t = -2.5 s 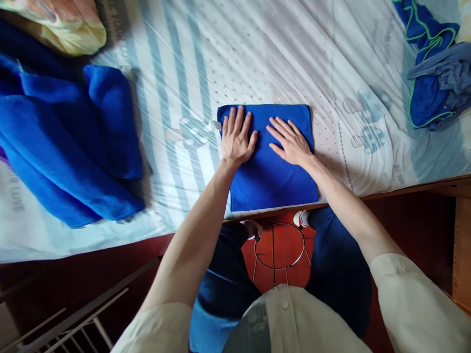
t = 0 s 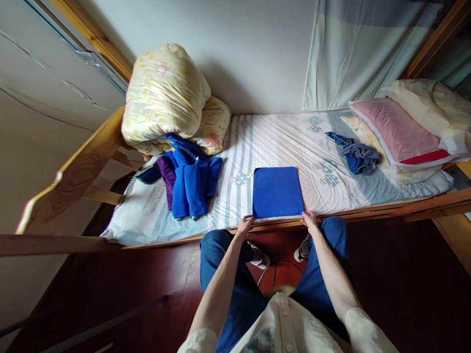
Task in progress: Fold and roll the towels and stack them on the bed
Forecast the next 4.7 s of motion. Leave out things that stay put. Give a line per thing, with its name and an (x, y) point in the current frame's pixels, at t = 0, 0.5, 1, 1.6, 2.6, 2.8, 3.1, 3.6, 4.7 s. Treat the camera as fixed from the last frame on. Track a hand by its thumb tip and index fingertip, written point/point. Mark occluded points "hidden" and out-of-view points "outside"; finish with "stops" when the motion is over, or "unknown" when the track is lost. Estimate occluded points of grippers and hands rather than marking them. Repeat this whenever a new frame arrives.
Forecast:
right hand: (301, 211)/(301, 212) (301, 209)/(301, 211) (300, 211)/(300, 205) (303, 213)/(299, 210) (301, 209)/(295, 205) (300, 206)/(297, 203) (298, 204)/(302, 209) stops

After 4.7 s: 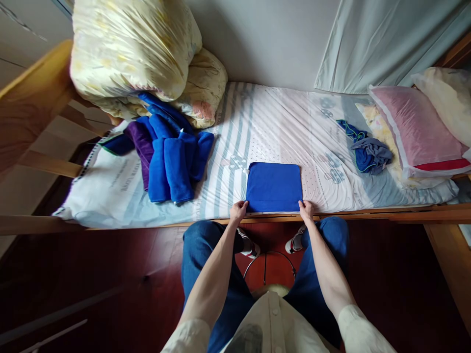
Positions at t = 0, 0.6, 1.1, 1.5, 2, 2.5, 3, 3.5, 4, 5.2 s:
left hand: (247, 200)/(246, 206) (247, 200)/(246, 207) (247, 201)/(246, 205) (254, 208)/(255, 203) (249, 207)/(256, 203) (246, 205)/(251, 200) (244, 199)/(246, 201) (244, 202)/(246, 201) (251, 204)/(253, 199) (243, 198)/(244, 197)
right hand: (299, 200)/(300, 206) (299, 200)/(299, 205) (300, 201)/(301, 204) (293, 205)/(291, 201) (300, 207)/(291, 201) (299, 203)/(296, 199) (299, 198)/(299, 202) (298, 200)/(298, 202) (299, 200)/(296, 196) (299, 198)/(299, 202)

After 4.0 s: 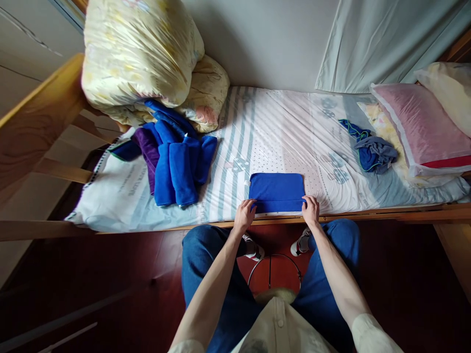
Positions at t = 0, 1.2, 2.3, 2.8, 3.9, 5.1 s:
left hand: (254, 206)/(257, 201) (246, 200)/(248, 199) (258, 207)/(258, 198) (254, 206)/(260, 200) (246, 199)/(247, 196) (254, 199)/(248, 202)
right hand: (303, 202)/(299, 197) (302, 200)/(303, 204) (295, 207)/(292, 198) (300, 204)/(293, 199) (300, 198)/(297, 194) (277, 202)/(275, 190)

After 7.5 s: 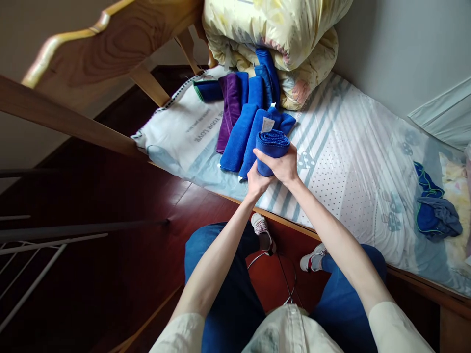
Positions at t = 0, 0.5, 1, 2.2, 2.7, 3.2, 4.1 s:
blue towel with green trim: (427, 200) (427, 200) (427, 200) (427, 200) (427, 200) (427, 200) (324, 320)
left hand: (277, 173)/(268, 162) (279, 175)/(272, 167) (281, 171)/(263, 154) unknown
right hand: (251, 146)/(265, 146) (260, 154)/(269, 148) (256, 155)/(273, 137) (405, 263)/(402, 256) (409, 240)/(414, 235) (417, 226)/(412, 220) outside

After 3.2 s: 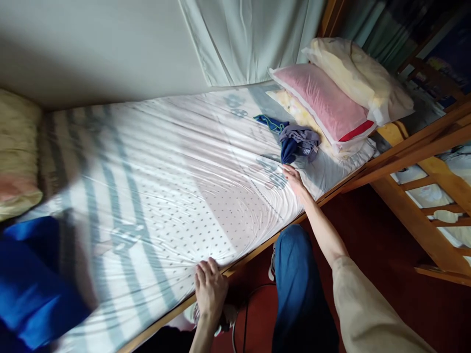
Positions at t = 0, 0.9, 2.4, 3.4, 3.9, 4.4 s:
blue towel with green trim: (285, 142) outside (260, 350) (283, 342) (279, 340) outside
left hand: (220, 272)/(209, 258) outside outside outside outside unknown
right hand: (281, 168)/(280, 164) outside unknown

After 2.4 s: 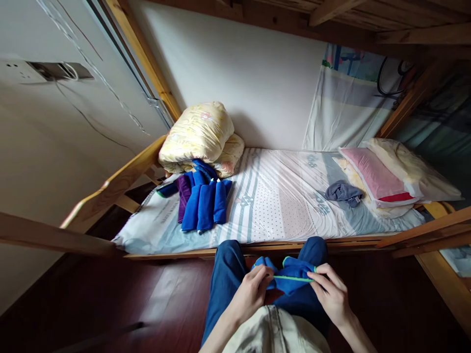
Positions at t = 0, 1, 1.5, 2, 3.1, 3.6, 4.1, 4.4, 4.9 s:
blue towel with green trim: (288, 276) (304, 280) (300, 280) (259, 297) (270, 245) (276, 217) (280, 219) (282, 200) (281, 179)
left hand: (269, 274)/(273, 281) (306, 284)/(304, 284) (239, 292)/(239, 298) (167, 295)/(176, 287) (201, 213)/(194, 210) (197, 207)/(193, 202) (224, 187)/(220, 188) (231, 173)/(230, 173) (230, 178)/(231, 181)
right hand: (315, 275)/(305, 274) (319, 279)/(307, 274) (358, 260)/(348, 256) (346, 291)/(349, 302) (366, 229)/(359, 230) (377, 216)/(375, 217) (355, 196)/(353, 196) (343, 177)/(339, 176) (336, 185)/(331, 183)

